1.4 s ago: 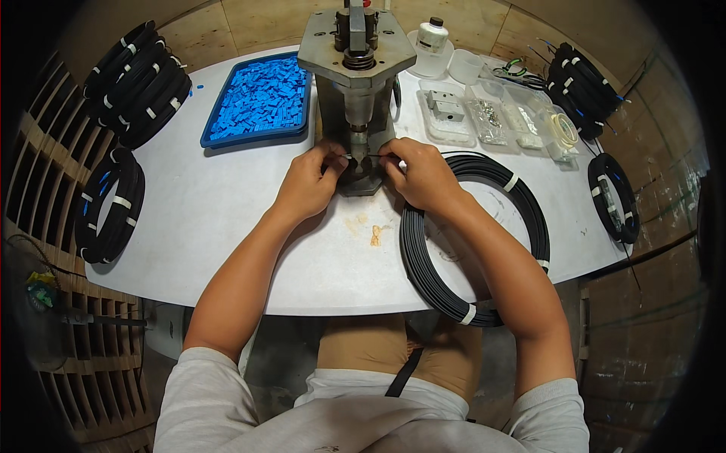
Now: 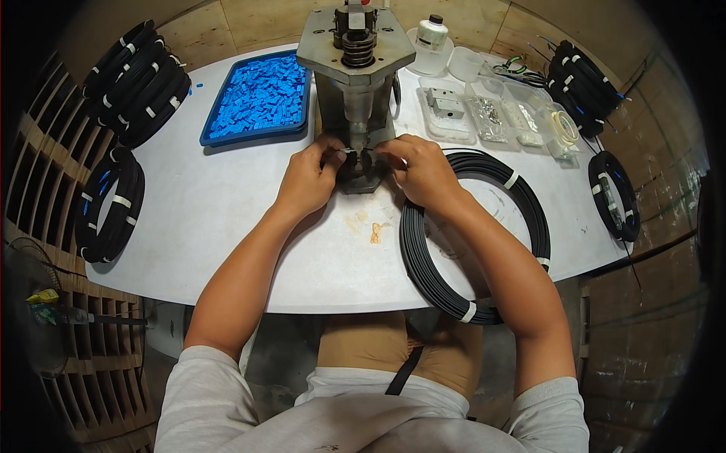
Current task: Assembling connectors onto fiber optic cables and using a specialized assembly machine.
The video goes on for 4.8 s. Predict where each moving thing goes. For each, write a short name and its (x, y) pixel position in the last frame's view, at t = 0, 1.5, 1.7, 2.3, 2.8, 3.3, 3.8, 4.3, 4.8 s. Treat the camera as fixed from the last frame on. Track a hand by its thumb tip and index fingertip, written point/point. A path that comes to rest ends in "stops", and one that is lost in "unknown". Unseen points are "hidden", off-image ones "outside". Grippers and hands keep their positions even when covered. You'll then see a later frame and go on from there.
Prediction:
right hand: (400, 168)/(379, 150) (389, 159)/(382, 147) stops

